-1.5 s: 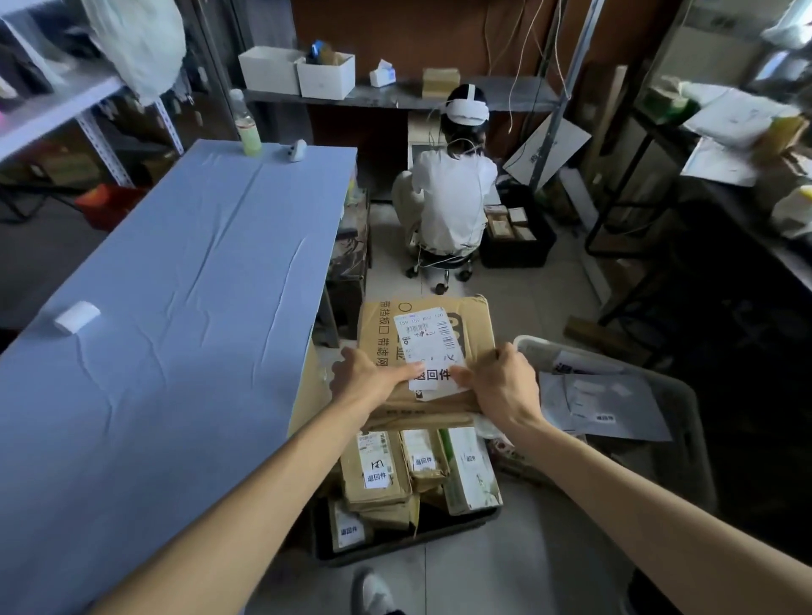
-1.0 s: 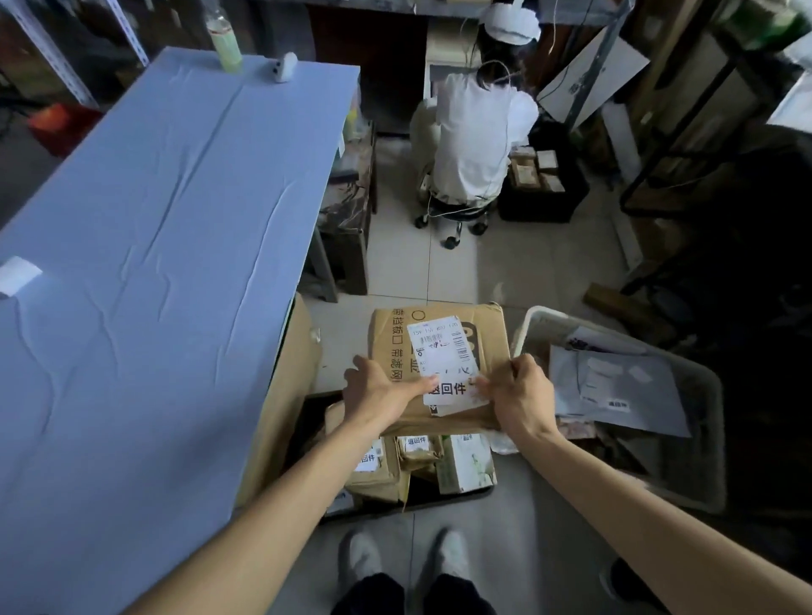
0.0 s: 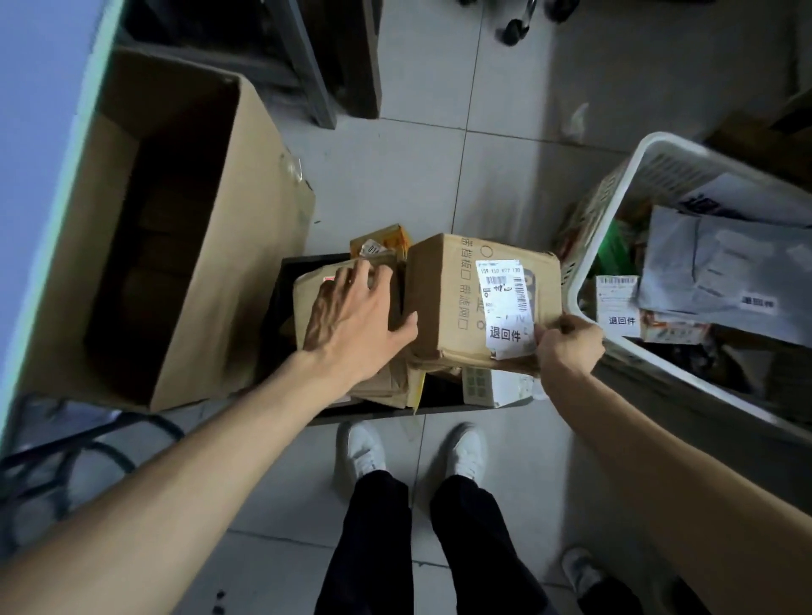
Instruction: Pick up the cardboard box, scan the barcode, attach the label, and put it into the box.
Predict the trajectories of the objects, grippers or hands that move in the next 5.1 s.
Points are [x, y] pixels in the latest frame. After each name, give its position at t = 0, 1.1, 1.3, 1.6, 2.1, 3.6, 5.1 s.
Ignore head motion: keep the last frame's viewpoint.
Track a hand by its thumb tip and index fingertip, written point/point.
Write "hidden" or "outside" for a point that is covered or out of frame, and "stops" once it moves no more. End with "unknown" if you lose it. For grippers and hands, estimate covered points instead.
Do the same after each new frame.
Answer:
brown cardboard box with printed text: [483, 302] [493, 300] [495, 303] [537, 358] hidden hidden hidden
left hand: [418, 307]/[386, 268] [450, 311]/[415, 271] [439, 298]/[401, 252] [270, 192]/[196, 120] unknown
right hand: [543, 330]/[552, 318] [533, 304]/[551, 313] [514, 289]/[541, 261] [272, 162]/[324, 100] unknown

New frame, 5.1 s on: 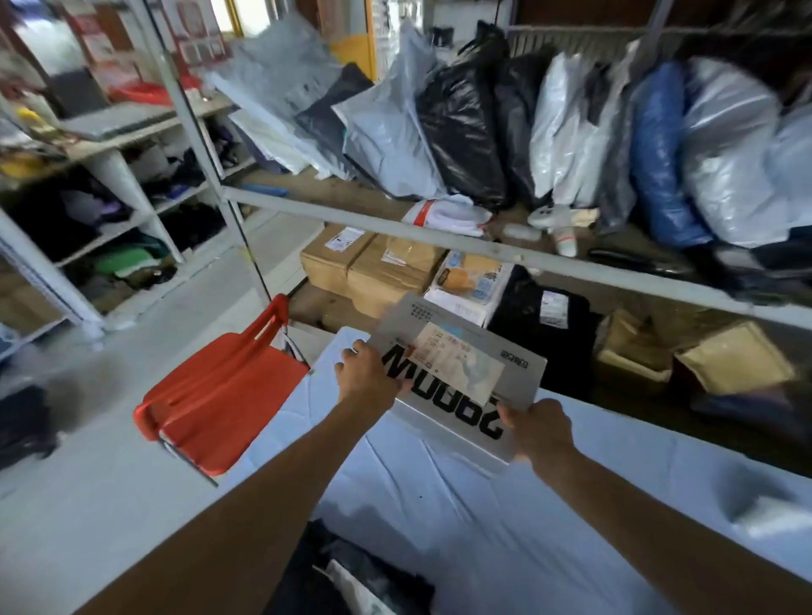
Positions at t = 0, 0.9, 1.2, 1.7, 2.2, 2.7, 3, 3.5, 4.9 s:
grey 2900W box: [454, 380] outside outside outside outside outside outside outside outside
left hand: [410, 379]/[365, 352] outside outside outside outside outside outside outside outside
right hand: [496, 403]/[515, 415] outside outside outside outside outside outside outside outside

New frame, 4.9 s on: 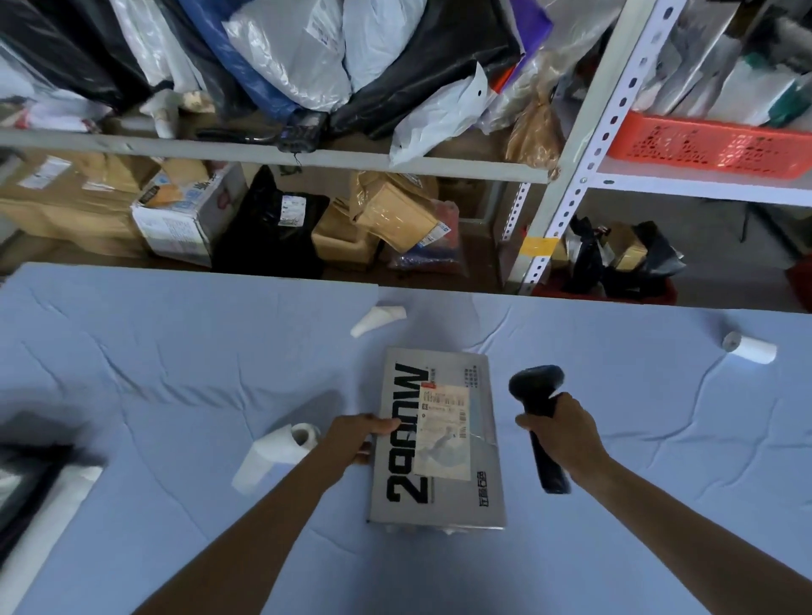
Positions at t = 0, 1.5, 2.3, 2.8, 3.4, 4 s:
black handheld barcode scanner: [543, 422] [546, 469] stops
white label roll with trailing backing paper: [283, 448] [395, 356] [389, 389] [380, 409] [350, 402] [317, 429]
white return label sticker: hidden hidden hidden hidden [419, 323] [445, 424]
left hand: [407, 428]/[394, 428] [410, 389]/[406, 324] [401, 370]/[396, 358] [400, 367]/[365, 388] [358, 383]/[354, 367] [343, 424]/[329, 405]
right hand: [520, 420]/[541, 417] [404, 343]/[423, 330] [407, 357]/[399, 335] [397, 358]/[394, 353] [433, 291]/[425, 316] [452, 400]/[456, 424]

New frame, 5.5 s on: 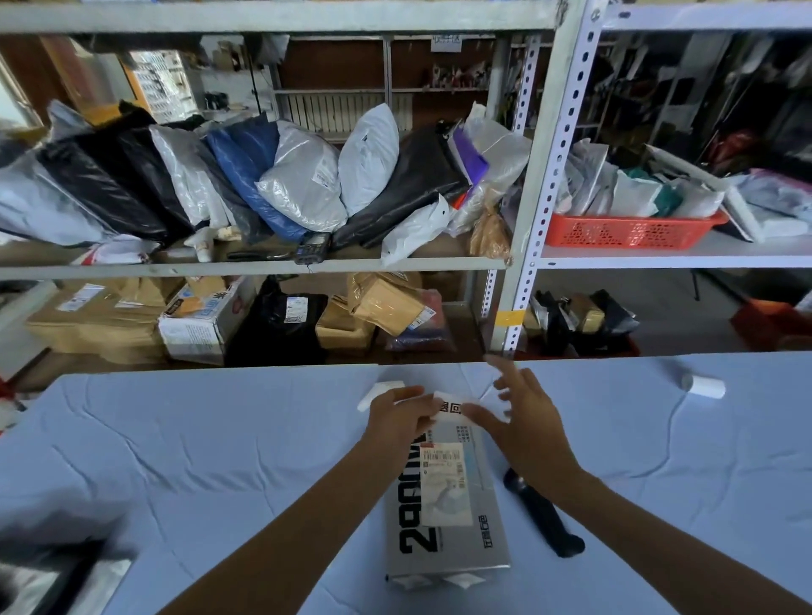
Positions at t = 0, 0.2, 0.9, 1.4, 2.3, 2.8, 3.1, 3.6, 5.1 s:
grey 2900W box: [445, 501] [445, 501] [445, 501] [438, 495] [657, 532] outside outside outside outside
white return label sticker: [449, 406] [456, 429] [449, 499] [446, 503] [660, 554] outside outside outside outside
left hand: [440, 404]/[428, 393] [444, 422]/[432, 413] [439, 490]/[429, 475] [435, 493]/[392, 478] [663, 535]/[604, 467] outside outside outside outside
right hand: [462, 401]/[483, 364] [471, 433]/[482, 421] [459, 495]/[472, 478] [457, 496]/[482, 495] [686, 560]/[737, 609] outside unknown

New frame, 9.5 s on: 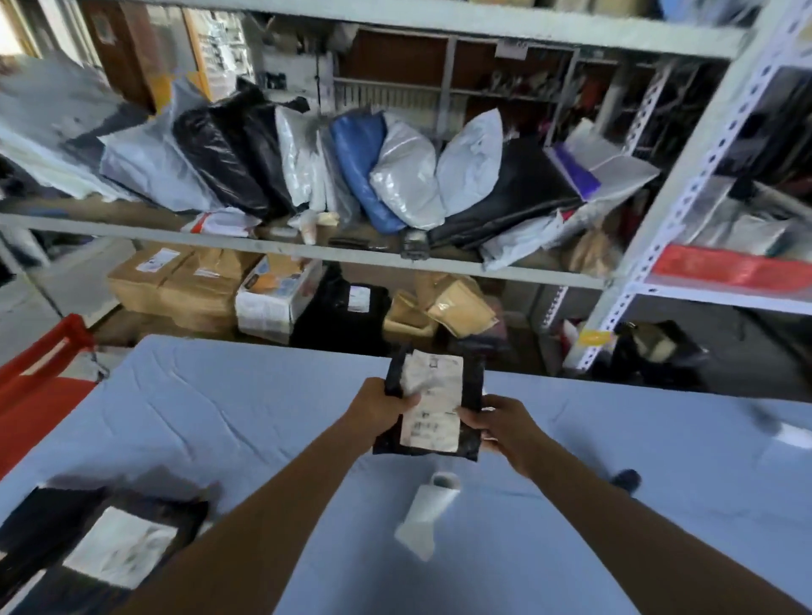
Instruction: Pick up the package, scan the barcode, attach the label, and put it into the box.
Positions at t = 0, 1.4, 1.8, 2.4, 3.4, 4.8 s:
black handheld barcode scanner: [624, 483] [644, 512] [632, 482] [623, 496] [629, 496] [675, 513]
white label roll with trailing backing paper: [430, 505] [430, 505] [430, 505] [430, 505] hidden [483, 468]
small black package with white shipping label: [431, 403] [543, 462] [530, 456] [518, 431] [522, 438] [534, 516]
left hand: [416, 400]/[407, 400] [530, 459]/[528, 459] [518, 452]/[515, 452] [506, 427]/[504, 427] [509, 434]/[506, 432] [484, 447]/[487, 437]
right hand: [454, 414]/[461, 411] [617, 517]/[637, 500] [604, 482]/[611, 478] [578, 498]/[574, 500] [584, 496]/[582, 499] [568, 450]/[574, 430]

